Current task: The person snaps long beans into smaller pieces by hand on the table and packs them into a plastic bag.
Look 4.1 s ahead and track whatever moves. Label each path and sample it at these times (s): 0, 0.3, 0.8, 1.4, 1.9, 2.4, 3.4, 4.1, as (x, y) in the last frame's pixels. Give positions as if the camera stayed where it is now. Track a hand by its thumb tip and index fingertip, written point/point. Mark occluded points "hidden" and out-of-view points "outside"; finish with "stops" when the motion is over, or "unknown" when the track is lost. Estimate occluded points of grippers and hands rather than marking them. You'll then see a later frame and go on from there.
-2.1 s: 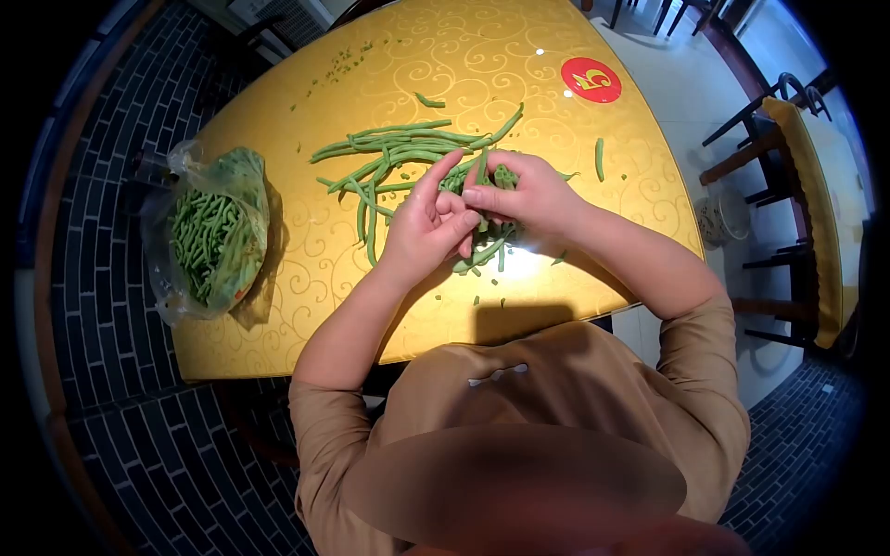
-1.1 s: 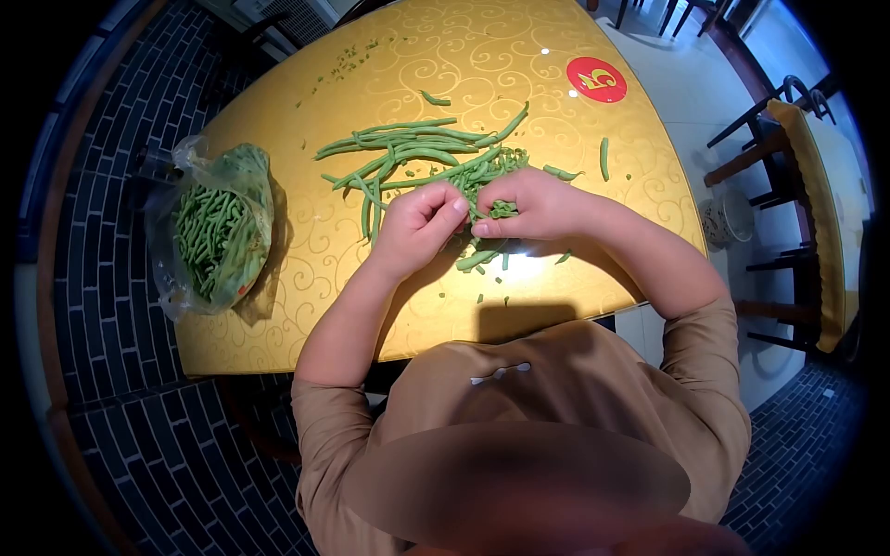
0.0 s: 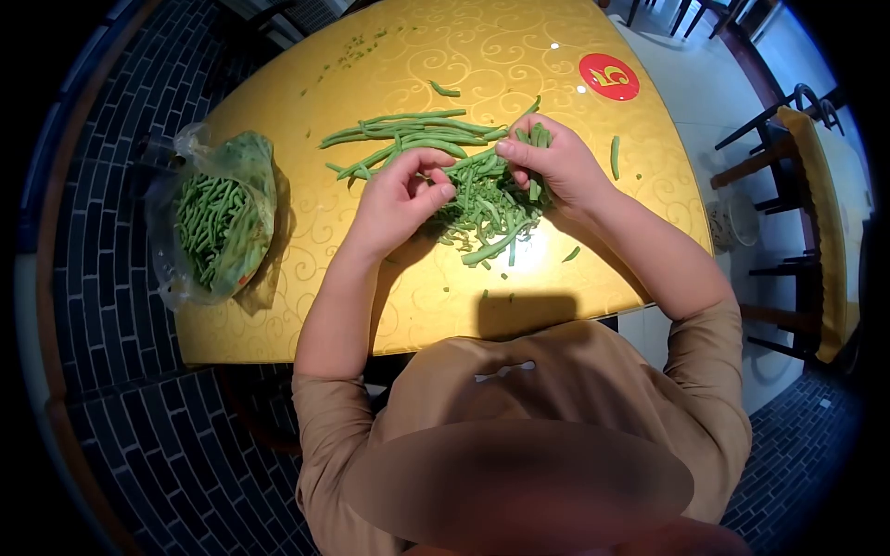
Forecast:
handful of snapped bean pieces: (535, 156) (525, 163) (524, 154) (546, 152) (533, 211) (514, 198) (506, 254) (523, 168)
curved green bean: hidden (391, 181) (404, 168) (449, 188) (467, 212) (483, 234) (438, 171) (488, 190)
left hand: (448, 189)/(449, 168) (402, 202)/(410, 192) (404, 171)/(411, 161) (438, 193)/(453, 198) (458, 213)/(462, 218) (479, 251)/(472, 243) (427, 158)/(430, 157) (481, 208)/(486, 209)
right hand: (500, 145)/(511, 145) (494, 173)/(500, 162) (495, 165)/(489, 156) (509, 141)/(500, 147) (500, 215)/(490, 228) (517, 209)/(513, 188) (479, 270)/(473, 253) (492, 159)/(488, 159)

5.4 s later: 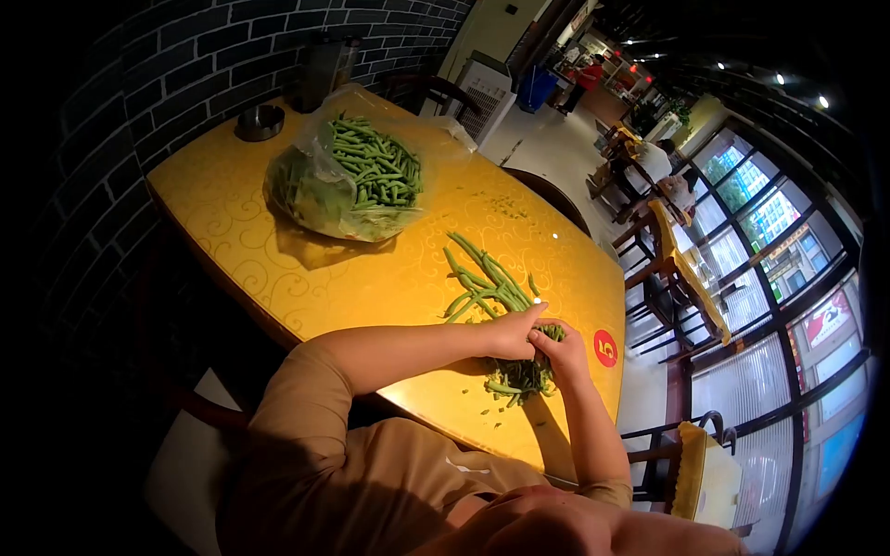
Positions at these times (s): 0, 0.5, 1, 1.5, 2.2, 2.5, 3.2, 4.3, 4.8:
handful of snapped bean pieces: (551, 334) (453, 185) hidden hidden hidden hidden hidden hidden hidden
long straight green bean: hidden hidden hidden (495, 271) (526, 284) (535, 294) (546, 307) (557, 347) (553, 365)
left hand: (530, 352)/(543, 303) (520, 343)/(547, 326) (526, 345)/(541, 339) (518, 367)/(530, 368) (543, 318)/(540, 318) (539, 291)/(537, 299) (550, 316)/(554, 317) (556, 351)/(560, 341) (546, 382)/(565, 359)
right hand: (533, 331)/(533, 326) (432, 173)/(438, 176) (425, 146)/(422, 128) (516, 304)/(518, 292) (542, 338)/(537, 339) (553, 369)/(544, 376) (564, 354)/(562, 341) (554, 367)/(543, 371) (568, 355)/(559, 361)

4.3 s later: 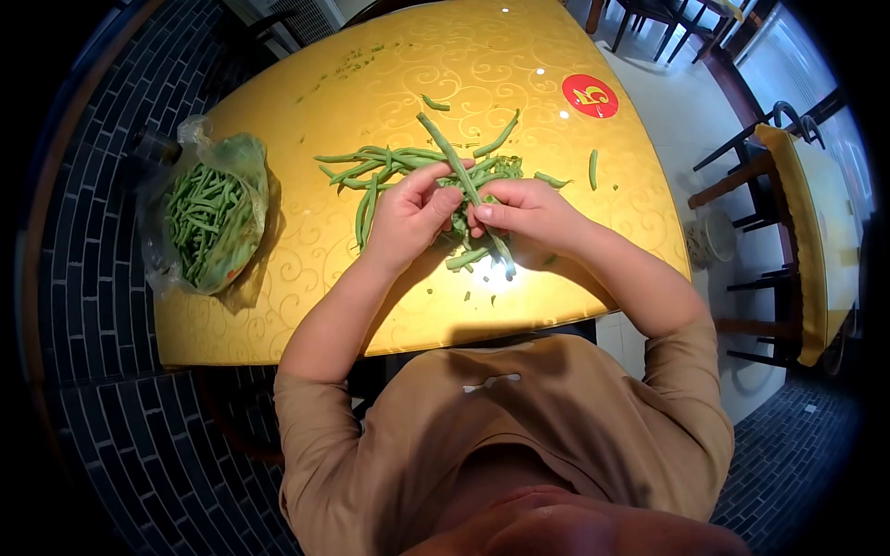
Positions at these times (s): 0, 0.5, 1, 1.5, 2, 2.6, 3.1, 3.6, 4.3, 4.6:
long straight green bean: (464, 181) (477, 209) (481, 206) (507, 219) hidden hidden hidden hidden hidden hidden
slender green bean: hidden hidden hidden hidden (440, 192) (425, 173) (449, 188) (450, 185) (485, 199) (487, 218)
handful of snapped bean pieces: hidden (508, 214) (514, 205) (541, 187) (548, 150) (510, 200) (528, 193) (512, 199) (510, 188) (508, 226)
left hand: (461, 191)/(469, 165) (481, 240)/(483, 191) (478, 213)/(471, 200) (455, 194)/(461, 210) (438, 200)/(440, 187) (413, 160)/(421, 159) (436, 172)/(446, 176) (465, 203)/(462, 187) (491, 230)/(481, 184) (481, 221)/(473, 223)
right hand: (478, 211)/(475, 222) (491, 176)/(489, 191) (492, 223)/(490, 211) (502, 181)/(499, 181) (524, 138)/(522, 148) (480, 217)/(480, 214) (497, 197)/(488, 211) (485, 215)/(486, 230) (483, 201)/(484, 191) (492, 231)/(495, 217)

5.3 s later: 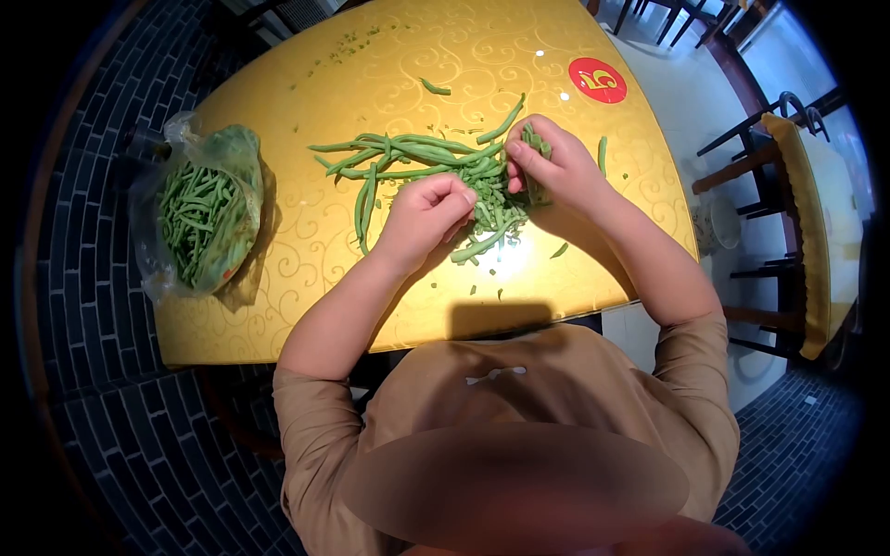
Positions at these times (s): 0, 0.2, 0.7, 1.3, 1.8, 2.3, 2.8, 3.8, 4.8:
short curved green bean: (505, 124) (500, 126) (460, 162) (463, 220) (471, 206) hidden hidden hidden hidden
handful of snapped bean pieces: (535, 156) (516, 116) (485, 204) (520, 165) (521, 161) (560, 149) (557, 157) (542, 148) (527, 158)
long thick green bean: hidden hidden hidden hidden hidden (421, 152) (390, 109) (398, 143) (465, 173)
left hand: (470, 190)/(467, 207) (473, 193)/(474, 204) (441, 161)/(462, 161) (471, 194)/(483, 198) (462, 187)/(474, 187) (423, 175)/(423, 165) (404, 146)/(406, 139) (394, 145)/(394, 133) (484, 201)/(470, 147)
right hand: (506, 154)/(508, 150) (515, 129)/(508, 111) (491, 198)/(467, 198) (488, 183)/(490, 168) (492, 187)/(483, 171) (541, 110)/(536, 124) (527, 124)/(533, 136) (515, 158)/(507, 161) (494, 170)/(494, 164)

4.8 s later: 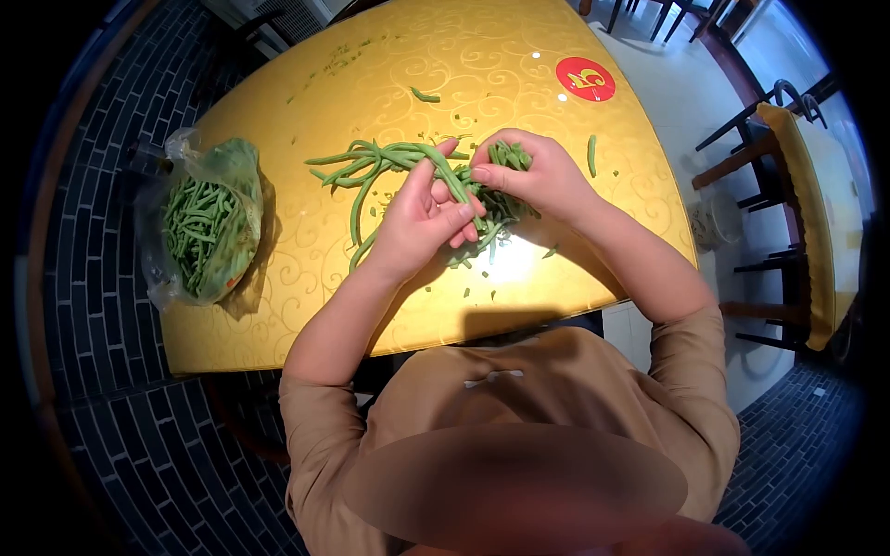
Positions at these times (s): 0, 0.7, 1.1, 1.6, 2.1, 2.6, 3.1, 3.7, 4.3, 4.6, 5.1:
handful of snapped bean pieces: (509, 160) (497, 214) (518, 184) (522, 182) (525, 176) (506, 189) (501, 181) (505, 236) (507, 182) (496, 182) (493, 213)
long thick green bean: (451, 178) (464, 211) hidden hidden hidden hidden hidden hidden hidden hidden hidden
long bent green bean: hidden hidden (408, 165) (420, 164) (414, 163) (425, 175) (428, 168) (451, 192) (474, 204) (484, 226) hidden
left hand: (469, 204)/(456, 152) (454, 195)/(453, 202) (403, 179)/(411, 161) (416, 177)/(426, 160) (422, 175)/(424, 166) (456, 213)/(461, 206) (418, 164)/(414, 156) (451, 196)/(465, 188) (476, 210)/(469, 156) (462, 197)/(461, 184) (447, 183)/(445, 186)
right hand: (477, 173)/(478, 167) (476, 231)/(483, 216) (491, 160)/(492, 167) (482, 179)/(493, 183) (493, 167)/(495, 166) (472, 209)/(461, 195) (480, 209)/(468, 193) (481, 242)/(487, 231) (473, 187)/(474, 183) (473, 203)/(487, 195) (467, 238)/(466, 225)

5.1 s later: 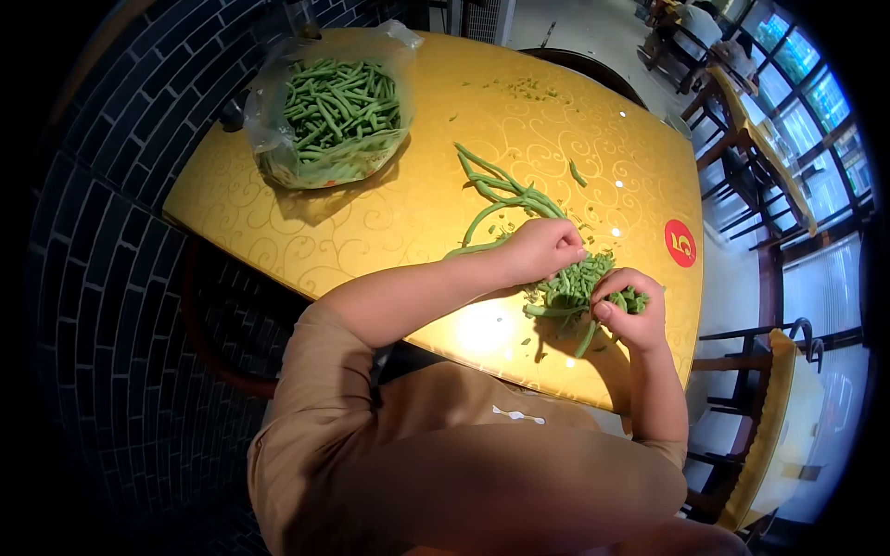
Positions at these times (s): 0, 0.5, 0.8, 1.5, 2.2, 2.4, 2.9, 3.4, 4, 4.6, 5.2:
handful of snapped bean pieces: (624, 302) (386, 78) hidden hidden hidden hidden hidden hidden hidden hidden hidden
long wavy green bean: hidden hidden hidden (537, 186) (577, 240) (575, 228) (573, 219) (568, 209) (590, 223) (585, 259) (593, 265)
left hand: (582, 256)/(576, 256) (562, 253)/(561, 248) (551, 268)/(557, 261) (570, 270)/(573, 264) (588, 246)/(585, 253) (582, 220)/(581, 228) (578, 213)/(582, 221) (571, 208)/(576, 208) (586, 239)/(593, 220) (586, 249)/(589, 247) (593, 273)/(597, 279)
right hand: (596, 306)/(598, 296) (345, 75)/(358, 76) (313, 67)/(326, 31) (577, 206)/(586, 206) (616, 296)/(613, 280) (630, 287)/(629, 284) (637, 272)/(631, 266) (622, 278)/(613, 286) (589, 311)/(584, 304) (579, 283)/(580, 283) (623, 258)/(622, 253)

